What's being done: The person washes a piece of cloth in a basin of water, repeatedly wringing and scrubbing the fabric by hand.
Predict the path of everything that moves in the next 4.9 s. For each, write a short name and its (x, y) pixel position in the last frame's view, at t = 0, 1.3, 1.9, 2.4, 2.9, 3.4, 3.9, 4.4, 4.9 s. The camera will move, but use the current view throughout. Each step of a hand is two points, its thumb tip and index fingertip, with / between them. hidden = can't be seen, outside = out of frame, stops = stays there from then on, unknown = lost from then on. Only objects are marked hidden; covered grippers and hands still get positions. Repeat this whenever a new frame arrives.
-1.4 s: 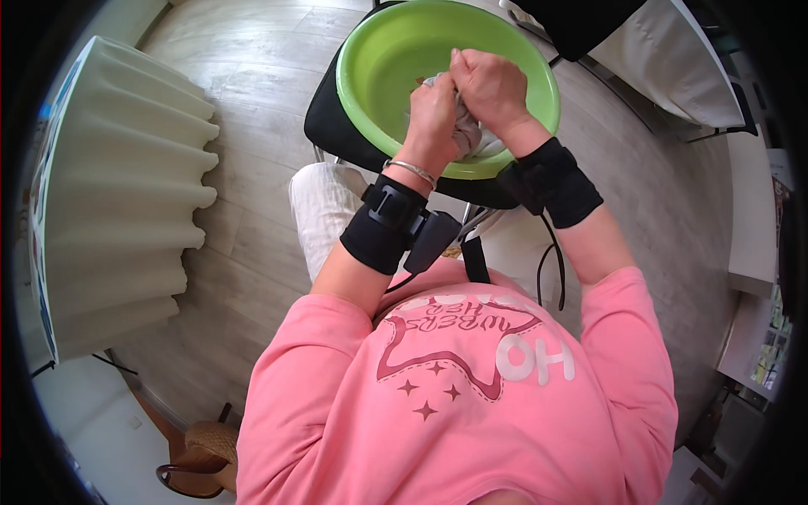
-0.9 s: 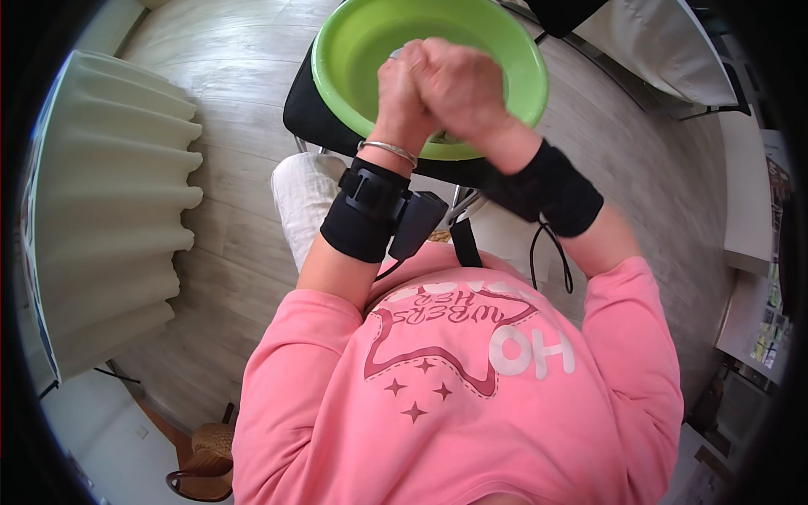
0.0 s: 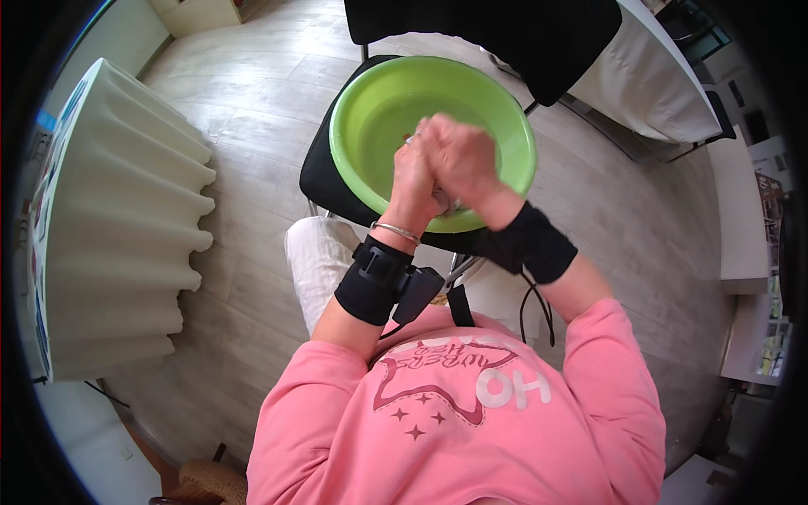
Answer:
light gray cloth: (441, 196) (436, 156) (431, 165) (444, 182) (445, 150) (448, 162) (442, 168) (439, 114) (429, 161)
left hand: (424, 129)/(446, 134) (393, 121)/(387, 115) (405, 135)/(394, 137) (396, 119)/(419, 115) (410, 115)/(428, 120) (409, 152)/(399, 144) (416, 165)/(409, 161) (412, 151)/(409, 140) (408, 152)/(396, 131)
right hand: (427, 124)/(439, 139) (454, 106)/(457, 95) (421, 145)/(430, 126) (391, 123)/(407, 129) (433, 105)/(441, 113) (469, 126)/(476, 132) (469, 161)/(469, 153) (465, 88)/(470, 83) (448, 150)/(461, 128)

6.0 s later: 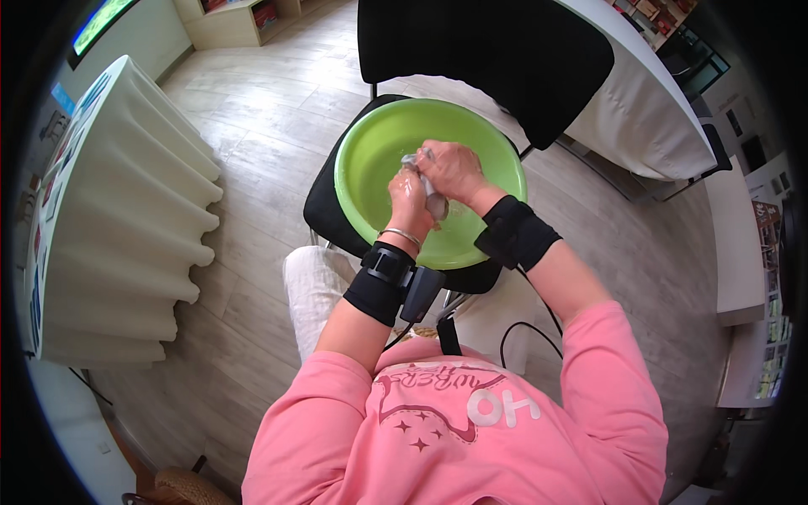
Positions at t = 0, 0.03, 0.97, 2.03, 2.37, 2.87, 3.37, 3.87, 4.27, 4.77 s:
light gray cloth: (431, 192) (432, 192) (423, 203) (429, 174) (432, 185) (411, 181) (428, 197) (424, 184) (418, 199) (420, 196)
left hand: (411, 158)/(425, 161) (413, 158)/(426, 161) (385, 171)/(405, 170) (401, 159)/(414, 158) (405, 192)/(409, 181) (389, 158)/(414, 158) (406, 160)/(418, 164) (400, 181)/(398, 177) (391, 176)/(412, 173) (400, 164)/(418, 166)
right hand: (416, 158)/(423, 162) (420, 155)/(426, 159) (407, 198)/(409, 192) (440, 149)/(449, 145) (447, 179)/(454, 157) (387, 172)/(399, 172) (416, 154)/(424, 160) (448, 163)/(455, 150) (404, 192)/(410, 188) (399, 174)/(412, 178)

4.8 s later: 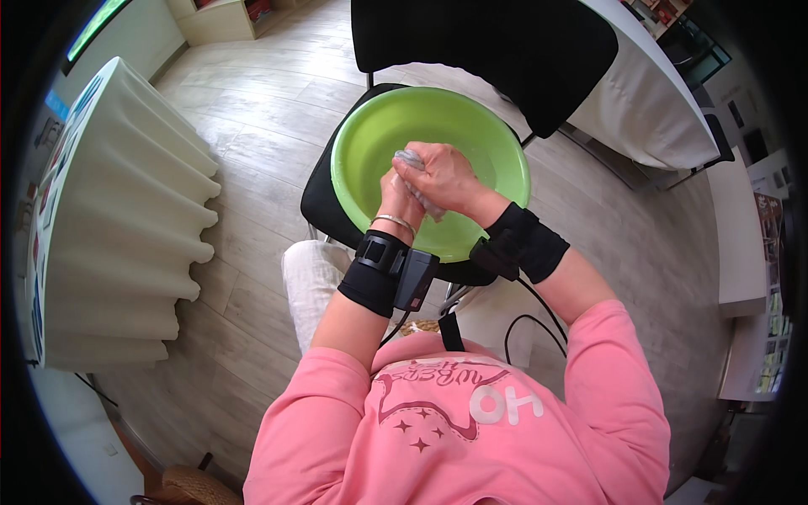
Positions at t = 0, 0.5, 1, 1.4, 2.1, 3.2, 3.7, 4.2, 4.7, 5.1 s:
light gray cloth: (420, 187) (440, 181) (445, 182) (436, 180) (455, 188) (432, 183) (439, 176) (437, 215) (427, 198) (434, 174)
left hand: (398, 154)/(417, 156) (417, 154)/(427, 154) (406, 175)/(406, 180) (397, 156)/(391, 161) (425, 192)/(426, 184) (412, 154)/(429, 161) (408, 159)/(432, 160) (409, 163)/(422, 168) (402, 157)/(420, 164) (410, 152)/(434, 152)
right hand: (398, 165)/(411, 169) (441, 151)/(452, 157) (478, 159)/(480, 161) (491, 152)/(499, 154) (462, 170)/(469, 157) (423, 172)/(443, 177) (455, 141)/(461, 148) (403, 167)/(413, 172) (413, 161)/(423, 167) (439, 130)/(442, 141)

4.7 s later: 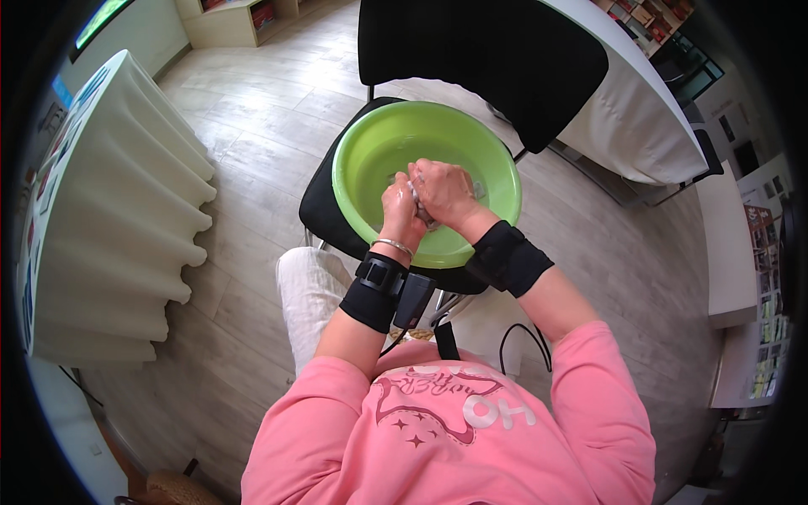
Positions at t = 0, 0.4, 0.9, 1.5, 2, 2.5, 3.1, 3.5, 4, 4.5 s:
light gray cloth: (422, 207) (429, 183) (409, 196) (437, 199) (412, 206) (436, 185) (435, 188) (436, 177) (441, 183) (466, 192)
left hand: (398, 167)/(415, 174) (407, 162)/(430, 163) (401, 172)/(414, 179) (420, 164)/(430, 174) (401, 169)/(414, 175) (405, 168)/(413, 180) (406, 161)/(417, 164) (413, 166)/(425, 161) (427, 175)/(429, 170) (394, 161)/(412, 172)
right hand: (409, 171)/(419, 177) (436, 142)/(438, 153) (390, 183)/(407, 188) (430, 155)/(445, 170) (404, 182)/(409, 188) (394, 185)/(409, 197) (456, 156)/(459, 164) (463, 138)/(458, 141) (462, 148)/(466, 148) (387, 186)/(400, 190)

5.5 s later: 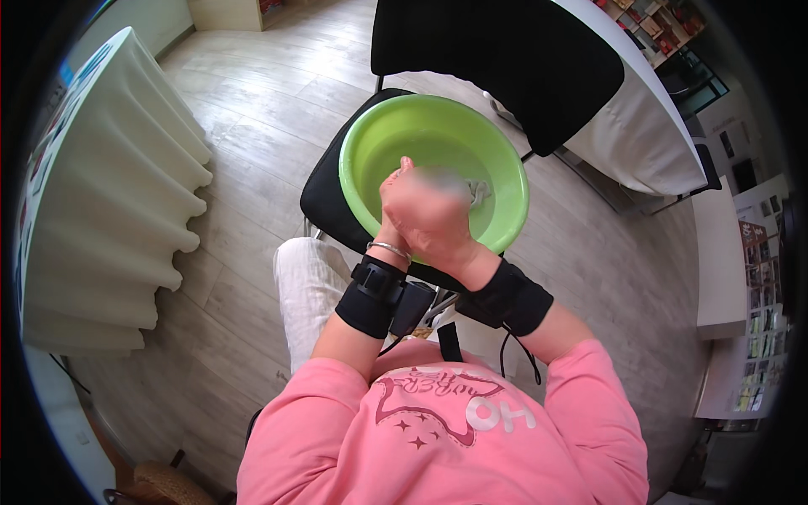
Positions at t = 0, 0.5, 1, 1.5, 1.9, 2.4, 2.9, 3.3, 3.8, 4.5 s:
light gray cloth: (472, 193) (440, 217) (483, 193) (440, 208) (437, 185) (433, 161) (425, 190) (447, 182) (440, 195) (446, 185)
left hand: (405, 166)/(417, 178) (427, 166)/(438, 177) (414, 165)/(431, 175) (424, 162)/(440, 171) (420, 161)/(429, 156) (402, 159)/(426, 156) (411, 166)/(427, 172) (417, 153)/(433, 155) (427, 162)/(441, 166) (412, 154)/(432, 154)
right hand: (401, 193)/(407, 189) (434, 156)/(443, 171) (410, 176)/(417, 181) (437, 155)/(445, 168) (448, 159)/(452, 165) (412, 194)/(418, 190) (404, 184)/(416, 191) (467, 136)/(471, 160) (427, 148)/(440, 164) (470, 136)/(464, 157)

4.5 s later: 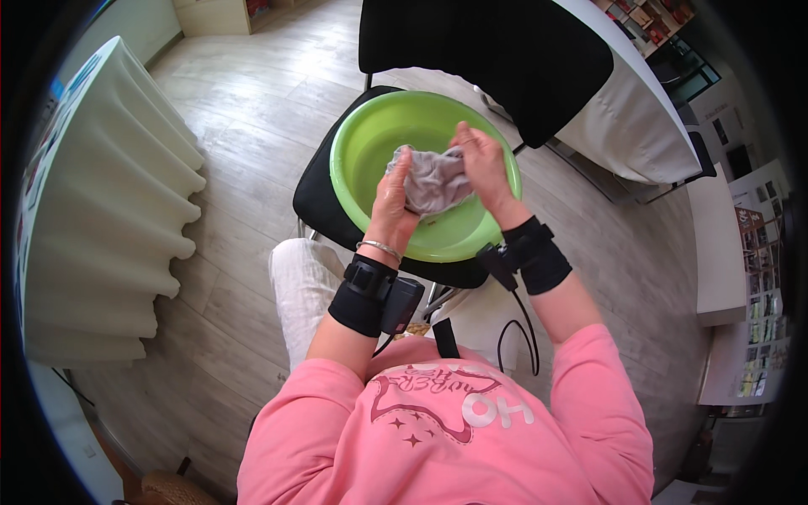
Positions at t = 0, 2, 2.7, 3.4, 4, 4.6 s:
left hand: (398, 152)/(419, 151) (401, 153)/(428, 152) (402, 169)/(422, 163) (402, 152)/(423, 153) (403, 160)/(423, 166) (399, 154)/(425, 157)
right hand: (455, 130)/(450, 152) (442, 134)/(451, 152) (392, 192)/(404, 201) (442, 155)/(443, 158) (403, 174)/(413, 178) (425, 159)/(431, 168)

